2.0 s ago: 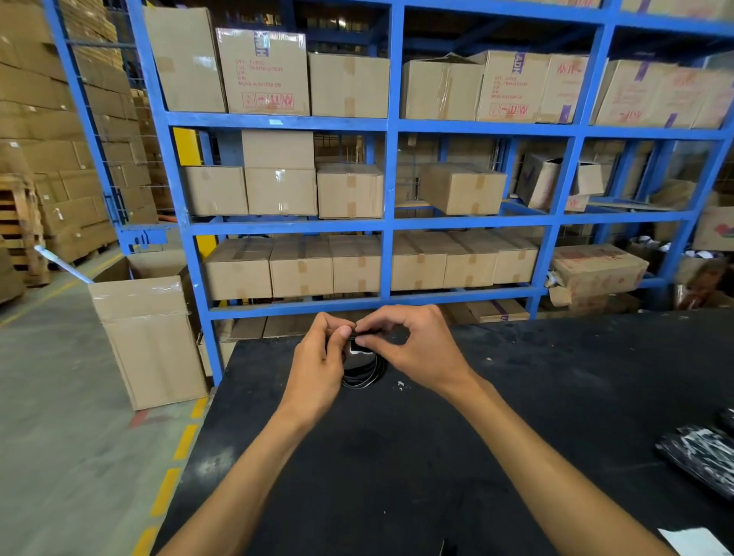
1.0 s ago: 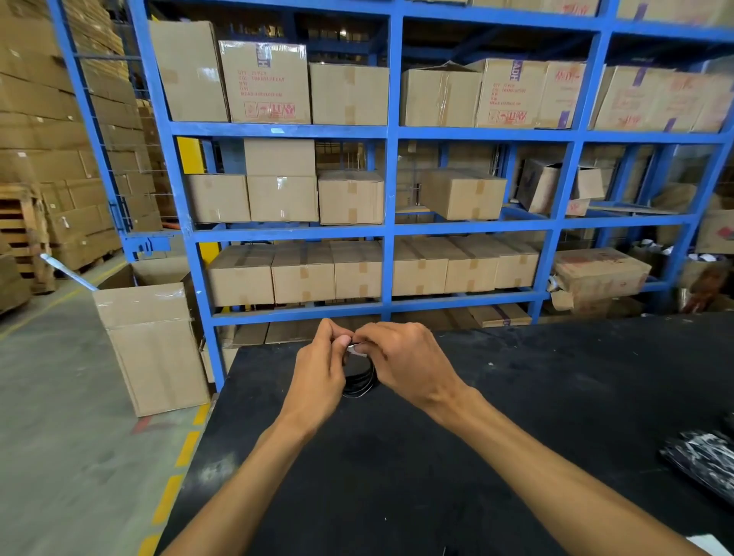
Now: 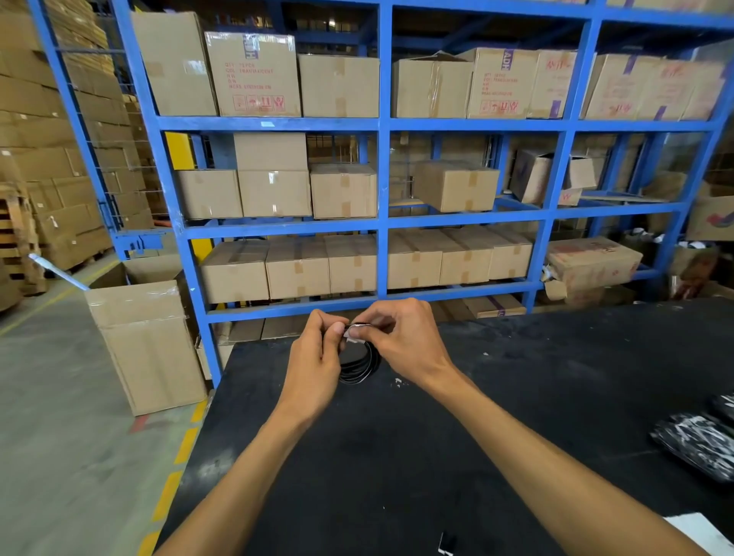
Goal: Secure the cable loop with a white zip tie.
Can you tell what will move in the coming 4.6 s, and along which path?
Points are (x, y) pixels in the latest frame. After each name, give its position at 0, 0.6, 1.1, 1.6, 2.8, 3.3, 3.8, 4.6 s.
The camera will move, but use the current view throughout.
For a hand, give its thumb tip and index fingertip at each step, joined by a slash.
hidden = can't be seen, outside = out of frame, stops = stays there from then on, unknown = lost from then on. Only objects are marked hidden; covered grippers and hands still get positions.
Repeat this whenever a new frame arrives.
coiled black cable: (358, 360) (351, 332) (364, 373) (357, 381) (380, 489) (391, 507) (392, 501) (389, 425)
white cable tie: (354, 334) (340, 309) (344, 364) (343, 396) (371, 508) (382, 526) (383, 522) (381, 446)
white cable tie: (446, 543) (446, 543) (446, 543) (446, 543) (435, 540) (427, 542) (428, 537) (404, 405)
left hand: (341, 320)/(349, 332) (323, 316)/(334, 319) (351, 359)/(346, 337) (347, 381)/(347, 375) (372, 478)/(376, 474) (383, 493)/(385, 491) (384, 488)/(385, 484) (380, 414)/(384, 394)
right hand: (350, 328)/(351, 325) (367, 332)/(378, 311) (373, 358)/(375, 339) (367, 383)/(373, 361) (446, 542)/(436, 536) (449, 546)/(436, 540) (437, 529)/(428, 510) (398, 413)/(397, 399)

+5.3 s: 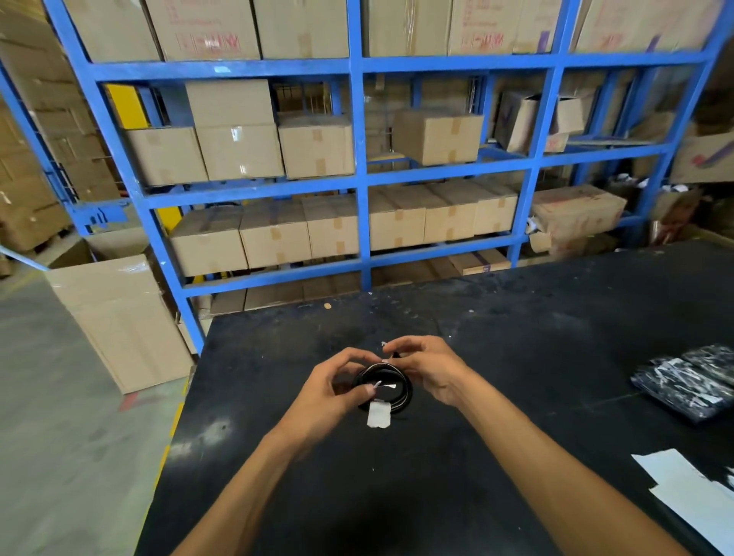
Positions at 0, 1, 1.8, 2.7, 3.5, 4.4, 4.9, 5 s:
coiled black cable: (384, 387) (377, 366) (362, 353) (351, 345) (347, 344) (331, 368) (316, 462) (311, 488)
white cable tie: (378, 414) (371, 391) (361, 371) (353, 368) (349, 370) (334, 393) (319, 481) (311, 507)
white cable tie: (388, 358) (380, 348) (364, 331) (351, 321) (346, 324) (335, 348) (318, 440) (313, 464)
left hand: (377, 388)/(381, 365) (374, 351)/(369, 348) (349, 319)/(353, 340) (338, 330)/(341, 315) (334, 333)/(335, 316) (319, 353)/(321, 340) (292, 460)/(301, 446) (286, 491)/(298, 475)
right hand: (385, 366)/(382, 354) (383, 334)/(385, 330) (368, 335)/(366, 327) (356, 324)/(354, 312) (354, 325)/(366, 326) (343, 349)/(352, 326) (337, 461)/(338, 447) (331, 485)/(333, 472)

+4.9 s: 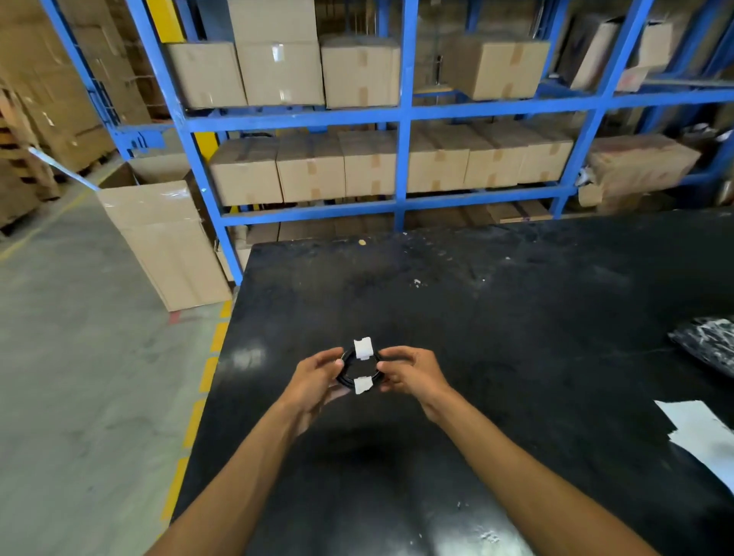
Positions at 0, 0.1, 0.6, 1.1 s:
coiled black cable: (360, 368) (353, 390) (344, 465) (343, 473)
white cable tie: (362, 384) (353, 405) (344, 478) (342, 486)
white cable tie: (364, 349) (357, 370) (345, 441) (346, 451)
left hand: (340, 364)/(346, 355) (332, 389)/(342, 379) (322, 476)/(337, 459) (327, 484)/(320, 449)
right hand: (379, 369)/(380, 358) (372, 390)/(374, 380) (359, 468)/(361, 453) (354, 473)/(363, 458)

